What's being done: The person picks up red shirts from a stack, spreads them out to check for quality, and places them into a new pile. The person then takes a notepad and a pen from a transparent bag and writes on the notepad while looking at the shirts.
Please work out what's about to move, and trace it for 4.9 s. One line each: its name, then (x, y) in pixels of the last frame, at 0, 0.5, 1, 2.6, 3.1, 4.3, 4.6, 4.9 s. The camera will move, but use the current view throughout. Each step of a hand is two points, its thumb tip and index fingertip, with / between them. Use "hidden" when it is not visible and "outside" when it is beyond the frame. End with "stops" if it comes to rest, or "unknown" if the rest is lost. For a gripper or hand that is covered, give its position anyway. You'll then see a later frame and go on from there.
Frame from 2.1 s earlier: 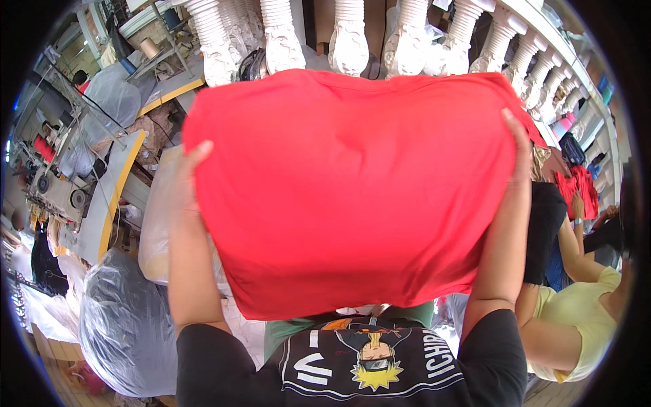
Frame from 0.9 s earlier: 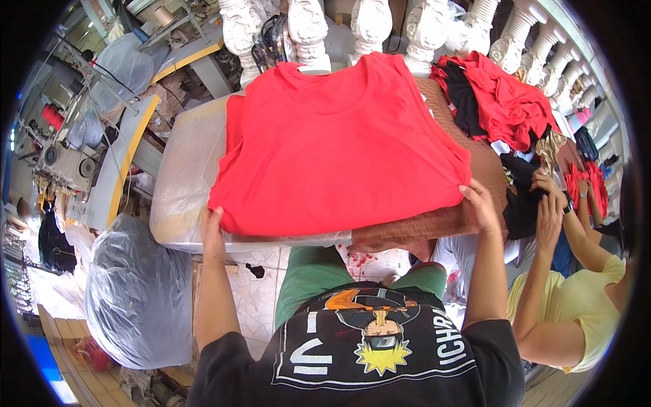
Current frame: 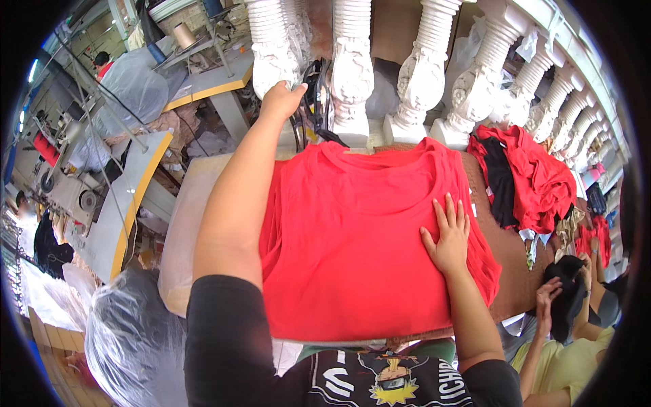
transparent bag with black trim: (314, 99) (301, 93) (169, 245) (202, 325) (199, 329) (186, 263) (185, 255) (188, 260)
paper notepad: hidden hidden hidden (230, 240) (195, 280) (279, 312) stops
left hand: (309, 88)/(288, 90) (270, 63)/(268, 66) (150, 203)/(141, 191) (204, 283)/(194, 251) (221, 296)/(191, 250) (185, 212)/(178, 176) (175, 216)/(171, 201) (175, 217)/(168, 204)

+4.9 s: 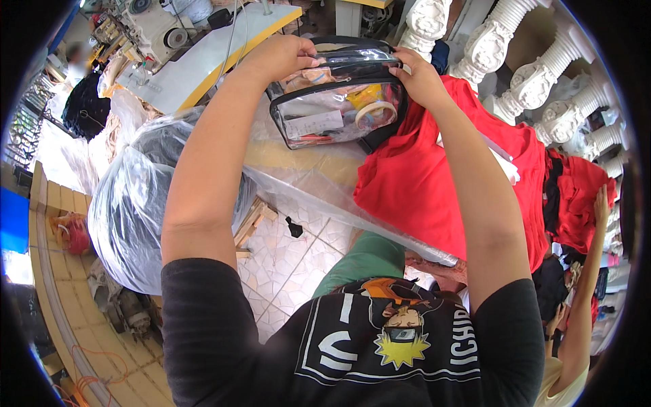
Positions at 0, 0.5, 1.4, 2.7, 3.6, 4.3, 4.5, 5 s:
transparent bag with black trim: (338, 97) (328, 95) (327, 101) (334, 101) (332, 97) (435, 33) (446, 50) (436, 55)
black pen: hidden hidden hidden hidden (465, 73) (496, 167) (499, 177) (497, 179)
left hand: (315, 63)/(308, 52) (306, 68)/(287, 61) (310, 77)/(295, 65) (314, 82)/(310, 67) (310, 78)/(295, 62) outside (438, 14)/(434, 10) (437, 12)/(434, 9)
right hand: (392, 69)/(386, 57) (379, 85)/(382, 69) (350, 97)/(353, 100) (347, 133)/(341, 129) (452, 68)/(439, 80) (489, 164)/(489, 161) (493, 176)/(491, 165) (492, 181)/(490, 160)

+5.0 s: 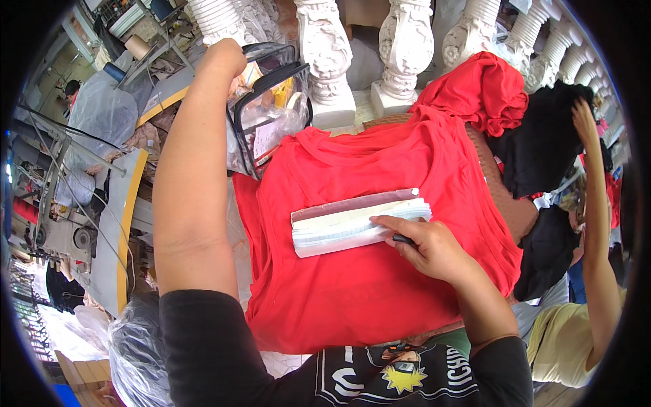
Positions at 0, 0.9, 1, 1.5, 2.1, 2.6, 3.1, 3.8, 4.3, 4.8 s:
transparent bag with black trim: (269, 110) (279, 98) (285, 89) (287, 92) (281, 91) stops
paper notepad: (358, 223) (356, 223) (356, 223) (356, 223) (356, 223) (365, 222) (426, 270) (437, 294) (402, 312) (403, 304)
black pen: (404, 240) outside outside (302, 27) (294, 74) (403, 237) (471, 264) (458, 295) (434, 316) (443, 305)
left hand: (235, 61)/(235, 57) (217, 15)/(224, 14) (227, 9)/(236, 2) (310, 136)/(274, 100) (282, 133)/(269, 115) (339, 216)/(344, 188) (390, 278)/(383, 262) (428, 304)/(424, 293) (419, 294)/(414, 283) (411, 291)/(409, 285)
right hand: (398, 245)/(381, 223) (340, 15)/outside (316, 13)/(335, 1) (295, 34)/(308, 30) (282, 88)/(300, 69) (393, 241)/(396, 227) (451, 270)/(471, 226) (454, 301)/(461, 273) (411, 326)/(427, 286) (418, 320)/(427, 285)

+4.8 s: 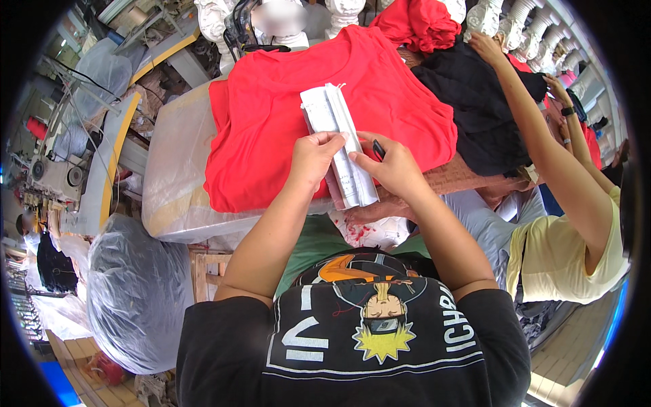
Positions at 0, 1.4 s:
paper notepad: (339, 148) (341, 133)
left hand: (344, 134)/(345, 138) (352, 127)/(355, 128)
right hand: (353, 156)/(362, 136) (363, 141)/(368, 132)

